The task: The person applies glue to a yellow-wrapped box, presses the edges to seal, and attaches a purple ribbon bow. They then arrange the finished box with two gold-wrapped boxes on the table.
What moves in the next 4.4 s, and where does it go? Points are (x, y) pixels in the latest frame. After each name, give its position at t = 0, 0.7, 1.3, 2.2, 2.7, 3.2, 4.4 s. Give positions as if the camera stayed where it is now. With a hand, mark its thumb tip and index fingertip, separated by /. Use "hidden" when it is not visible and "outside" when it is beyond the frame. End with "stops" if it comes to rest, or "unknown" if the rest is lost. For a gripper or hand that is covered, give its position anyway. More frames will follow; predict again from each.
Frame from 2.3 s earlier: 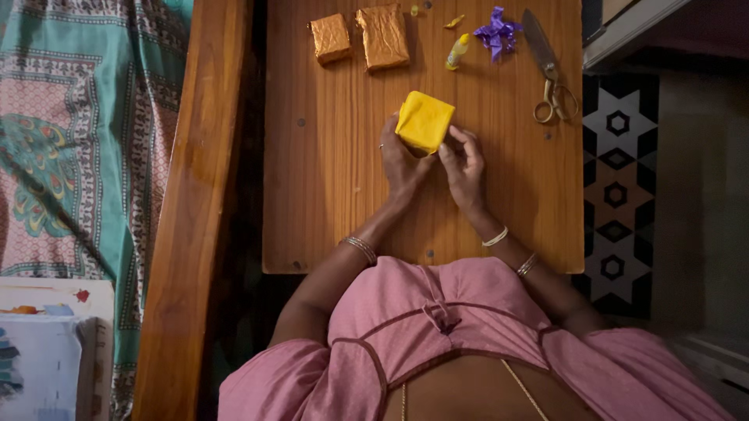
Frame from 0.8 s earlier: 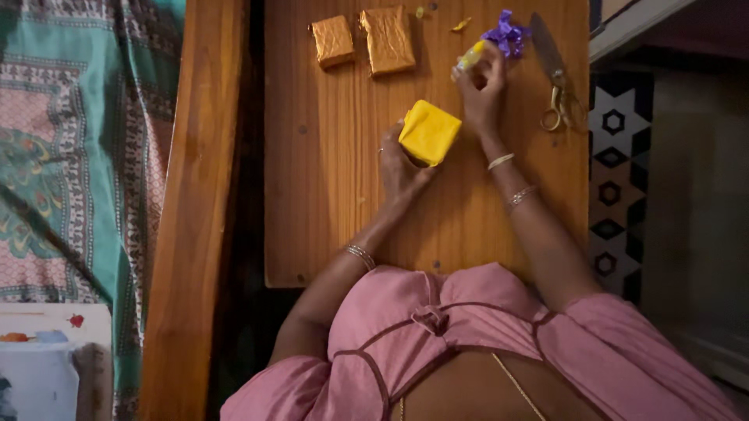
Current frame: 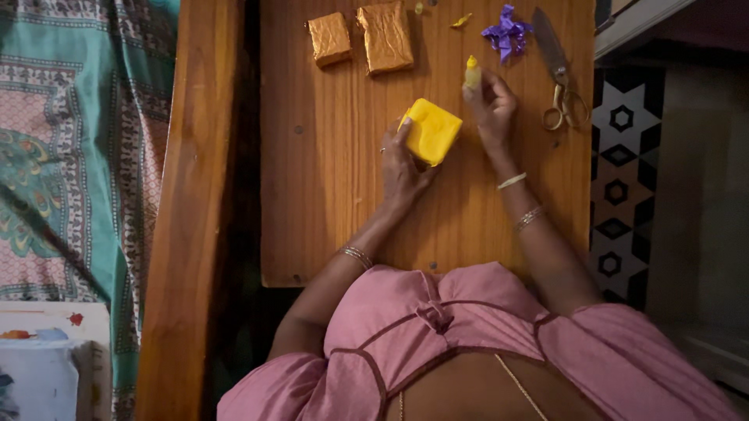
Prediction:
small glue bottle with yellow nozzle: (472, 76) (473, 97) (471, 99) (468, 102) stops
right hand: (466, 85)/(475, 66) (470, 107)/(475, 88) (465, 104)/(468, 95) (453, 110)/(461, 101) stops

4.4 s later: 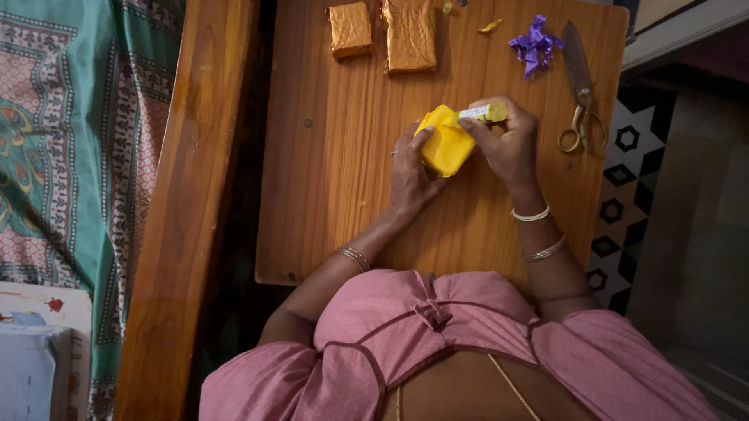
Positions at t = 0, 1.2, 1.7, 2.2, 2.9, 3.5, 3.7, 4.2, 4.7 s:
small glue bottle with yellow nozzle: (481, 113) (555, 66) (527, 11) outside (498, 7) stops
small yellow paper scrap: (489, 26) (489, 26) (489, 26) (489, 26) (486, 32) (517, 35) (517, 33) (515, 27) (513, 20)
right hand: (463, 119)/(474, 109) (538, 82)/(559, 57) (505, 17)/outside (485, 6)/outside (480, 33)/(488, 27) (510, 37)/(519, 27) (513, 39)/(513, 27) (520, 12)/(518, 12) (522, 39)/(523, 50)

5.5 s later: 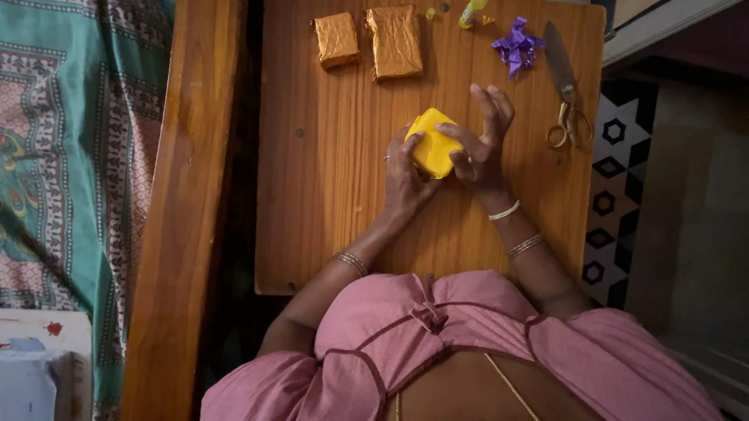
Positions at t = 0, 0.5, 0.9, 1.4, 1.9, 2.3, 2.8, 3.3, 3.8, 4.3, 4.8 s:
right hand: (453, 151)/(441, 126) (453, 154)/(442, 128) (454, 152)/(441, 127) (452, 154)/(438, 125) (449, 166)/(443, 138) (440, 164)/(427, 130) (448, 159)/(440, 131) (448, 164)/(447, 137) (445, 159)/(436, 128) (445, 163)/(433, 133) (453, 160)/(444, 137)

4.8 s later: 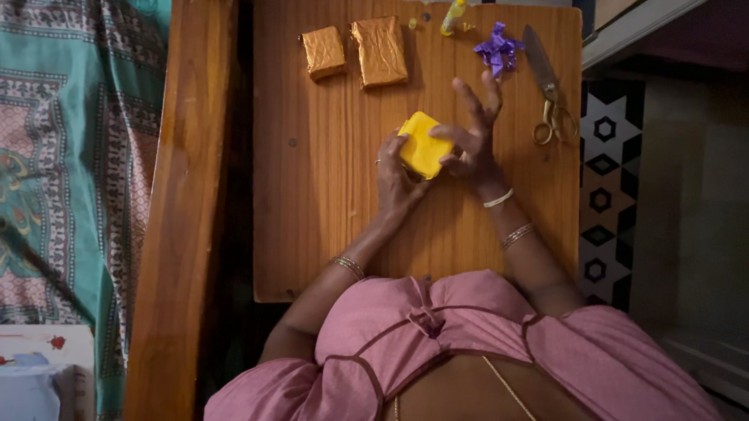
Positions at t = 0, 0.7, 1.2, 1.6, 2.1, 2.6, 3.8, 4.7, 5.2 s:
right hand: (441, 157)/(432, 136) (435, 156)/(431, 128) (431, 153)/(420, 123) (441, 155)/(438, 132) (435, 164)/(422, 136) (439, 157)/(431, 133) (439, 153)/(433, 128) (441, 162)/(428, 137) (440, 158)/(431, 130)

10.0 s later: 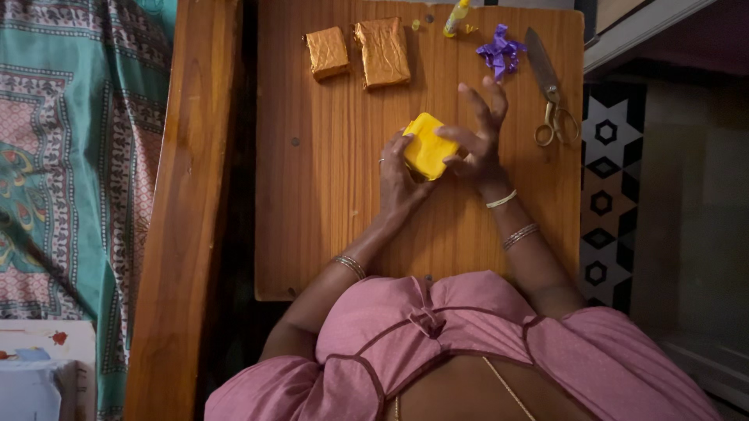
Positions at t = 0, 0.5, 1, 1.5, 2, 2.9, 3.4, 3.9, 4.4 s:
right hand: (445, 157)/(441, 135) (441, 162)/(434, 136) (436, 158)/(426, 130) (442, 164)/(431, 140) (445, 160)/(436, 136) (444, 164)/(439, 141) (442, 159)/(435, 138) (438, 160)/(428, 134) (436, 167)/(422, 138)

